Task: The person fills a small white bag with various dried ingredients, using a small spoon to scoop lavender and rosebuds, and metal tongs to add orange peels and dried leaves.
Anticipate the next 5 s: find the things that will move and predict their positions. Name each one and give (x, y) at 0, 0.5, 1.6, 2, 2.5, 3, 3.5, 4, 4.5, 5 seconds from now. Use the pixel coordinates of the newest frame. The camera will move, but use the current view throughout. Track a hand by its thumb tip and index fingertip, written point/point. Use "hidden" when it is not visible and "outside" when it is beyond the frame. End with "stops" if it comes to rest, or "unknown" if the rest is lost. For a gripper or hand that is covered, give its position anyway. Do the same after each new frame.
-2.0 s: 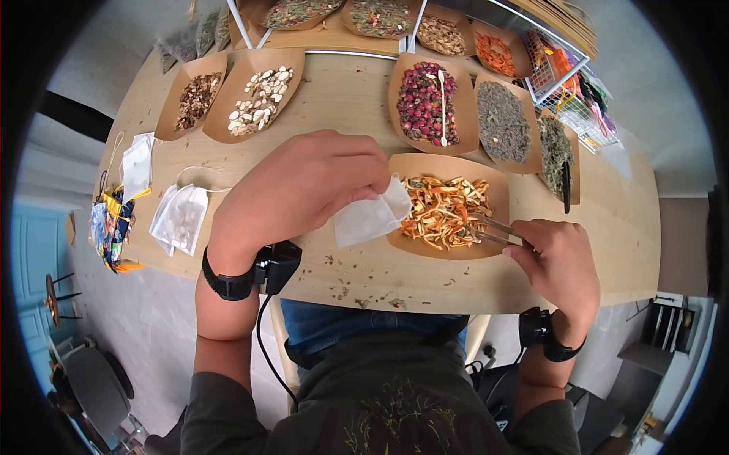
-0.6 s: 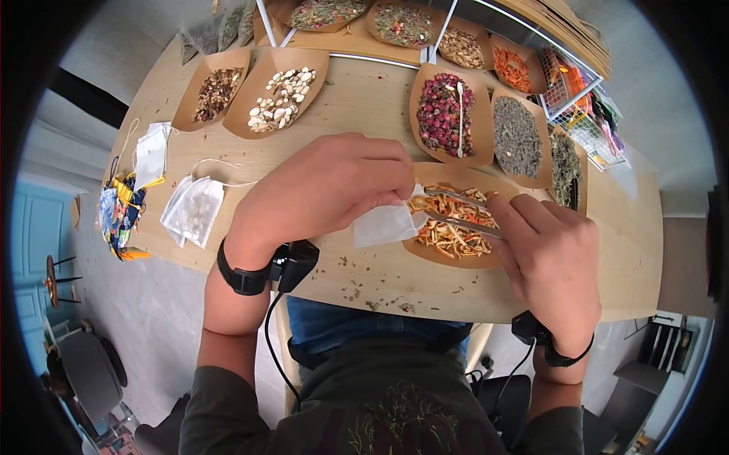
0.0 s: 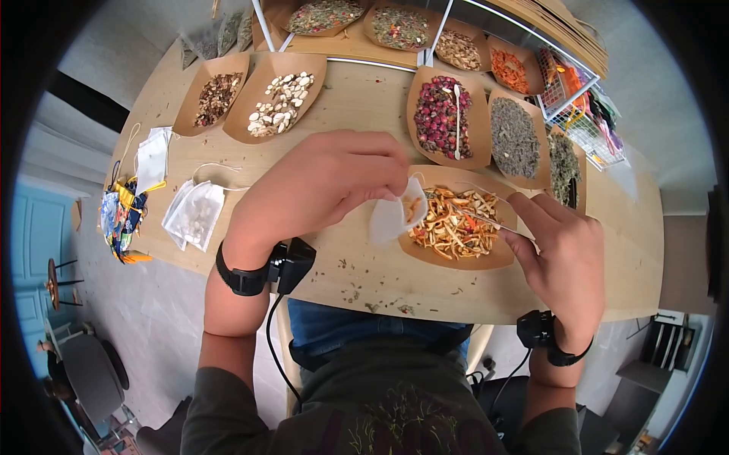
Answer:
metal tongs: (492, 214) (493, 241) (494, 240) (497, 236) (507, 226) (481, 210) (453, 206) (481, 203) (496, 220) (505, 233)
right hand: (509, 236)/(516, 205) (503, 263)/(513, 240) (505, 258)/(513, 242) (510, 254)/(515, 241) (521, 245)/(527, 224) (501, 227)/(508, 203) (500, 233)/(494, 202) (510, 231)/(511, 198) (506, 242)/(521, 233) (516, 256)/(521, 233)

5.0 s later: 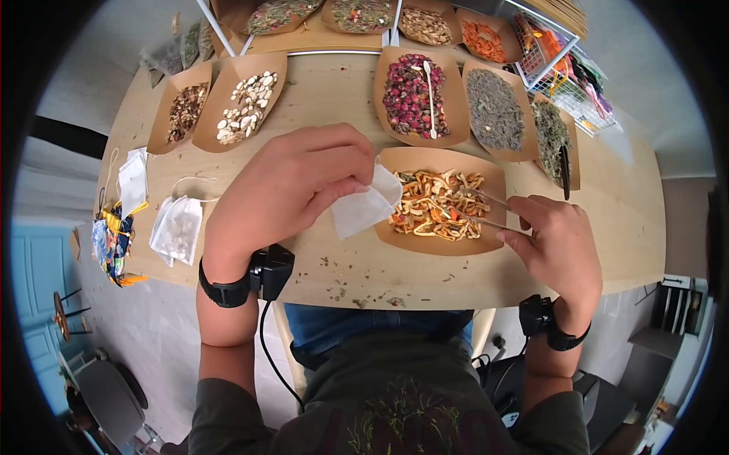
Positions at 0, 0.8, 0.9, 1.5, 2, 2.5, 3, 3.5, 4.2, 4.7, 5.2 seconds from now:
small white drawstring bag: (366, 205) (365, 206) (364, 205) (364, 208) (359, 210) (359, 214) (358, 207) (360, 187) (369, 197) stops
metal tongs: (492, 212) (490, 208) (490, 207) (493, 198) (455, 173) (429, 185) (447, 188) (468, 207) (474, 208) (480, 200) (445, 178)
left hand: (358, 187)/(357, 178) (361, 189)/(358, 179) (361, 188)/(357, 179) (361, 192)/(359, 180) (360, 189)/(358, 179) (362, 190)/(359, 178) (359, 187)/(356, 174) (339, 174)/(338, 165) (351, 183)/(352, 172) (355, 185)/(356, 174) (359, 185)/(358, 176)
right hand: (507, 235)/(510, 210) (506, 228)/(508, 213) (506, 228)/(508, 212) (509, 220)/(513, 192) (503, 202)/(497, 173) (490, 220)/(471, 176) (500, 219)/(484, 170) (478, 225)/(479, 195) (494, 222)/(503, 210) (503, 215)/(510, 203) (499, 208)/(488, 171)

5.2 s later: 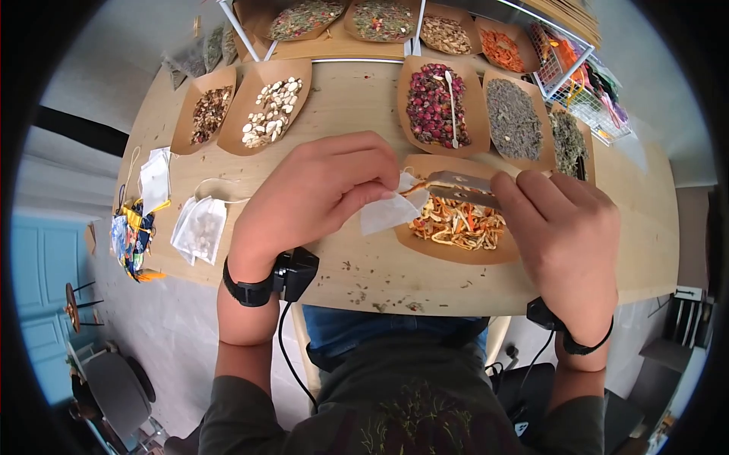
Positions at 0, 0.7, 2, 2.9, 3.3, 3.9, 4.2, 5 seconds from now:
small white drawstring bag: (392, 209) (380, 213) (385, 210) (384, 209) (374, 193) (385, 205) stops
metal tongs: (467, 189) (481, 194) (463, 190) (508, 172) (504, 221) (492, 227) (491, 214) (508, 229)
left hand: (384, 193)/(384, 184) (384, 190)/(381, 182) (384, 187)/(379, 178) (381, 188)/(379, 178) (361, 171)/(363, 162) (375, 190)/(376, 180) (379, 193)/(376, 183) (381, 193)/(378, 186)
right hand: (517, 218)/(507, 183) (506, 218)/(506, 179) (511, 219)/(495, 172) (527, 203)/(527, 163) (511, 250)/(522, 229) (508, 247)/(520, 235) (507, 227)/(513, 216) (519, 249)/(525, 230)

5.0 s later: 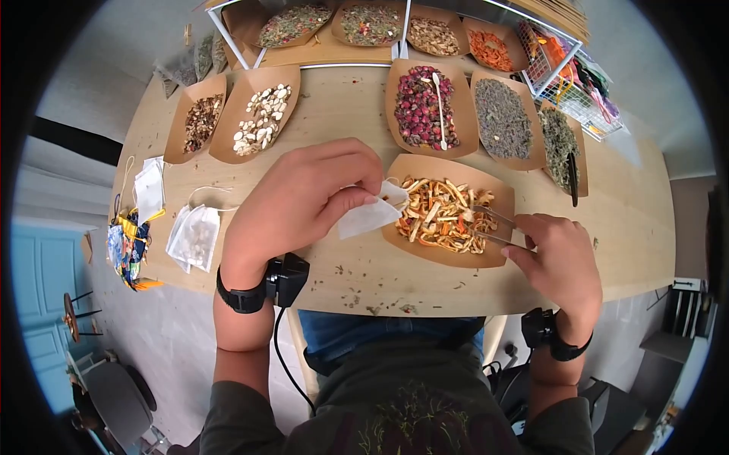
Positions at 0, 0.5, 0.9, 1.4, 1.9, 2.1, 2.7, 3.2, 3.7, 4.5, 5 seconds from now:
small white drawstring bag: (371, 212) (369, 214) (367, 216) (362, 217) (361, 217) (360, 217) (358, 218) hidden hidden (355, 226) (356, 223)
metal tongs: (499, 229) (492, 212) (455, 210) (477, 203) (444, 213) (456, 217) (452, 205) (459, 212) (465, 215) (438, 209) (458, 197)
right hand: (510, 248)/(516, 228) (512, 231)/(513, 218) (483, 226)/(487, 206) (491, 226)/(492, 193) (468, 234)/(471, 214) (478, 238)/(483, 223) (471, 229)/(478, 205) (473, 228)/(486, 219) (480, 235)/(490, 222) (469, 228)/(473, 207) (480, 223)/(476, 187)

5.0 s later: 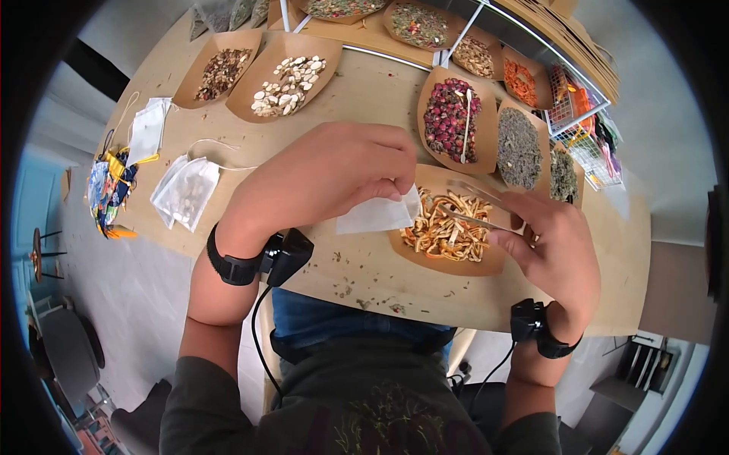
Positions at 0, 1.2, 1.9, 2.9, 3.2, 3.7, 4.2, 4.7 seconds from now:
metal tongs: (476, 210) (473, 216) (479, 217) (452, 208) (483, 239) (481, 229) (470, 226) (464, 209)
right hand: (491, 239)/(495, 206) (495, 238)/(504, 228) (498, 237)/(506, 229) (458, 227)/(467, 206) (497, 261)/(504, 240) (496, 245)/(505, 226) (490, 244)/(496, 229) (484, 232)/(495, 214)

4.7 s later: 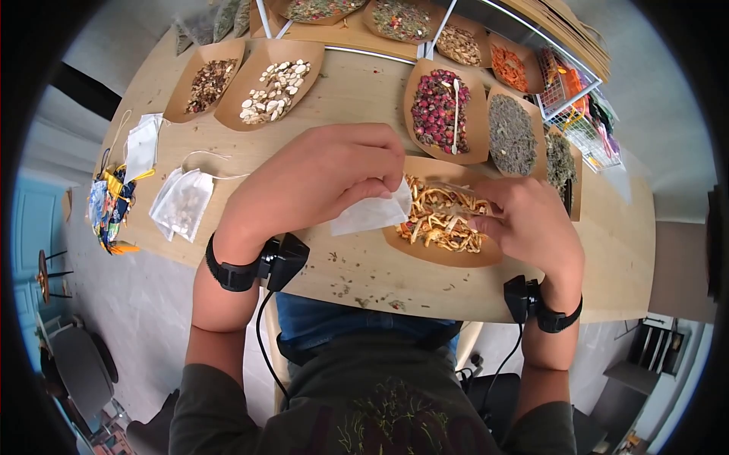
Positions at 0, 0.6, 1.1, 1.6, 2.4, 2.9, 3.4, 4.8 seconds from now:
small white drawstring bag: (372, 210) (371, 211) (379, 212) (381, 212) (380, 215) (379, 213) (391, 195) (385, 204)
metal tongs: (457, 200) (467, 211) (470, 209) (459, 214) (456, 214) (451, 208) (475, 217) (450, 207)
left hand: (385, 193)/(383, 183) (383, 192)/(382, 182) (386, 195)/(387, 185) (386, 196)/(385, 187) (391, 201)/(392, 189) (387, 197)/(389, 187) (372, 174)/(370, 166) (383, 189)/(384, 179)
right hand: (479, 222)/(489, 203) (485, 231)/(494, 218) (492, 232)/(497, 223) (478, 233)/(479, 216) (485, 238)/(488, 214) (480, 235)/(481, 201) (500, 242)/(503, 218) (473, 228)/(479, 205)

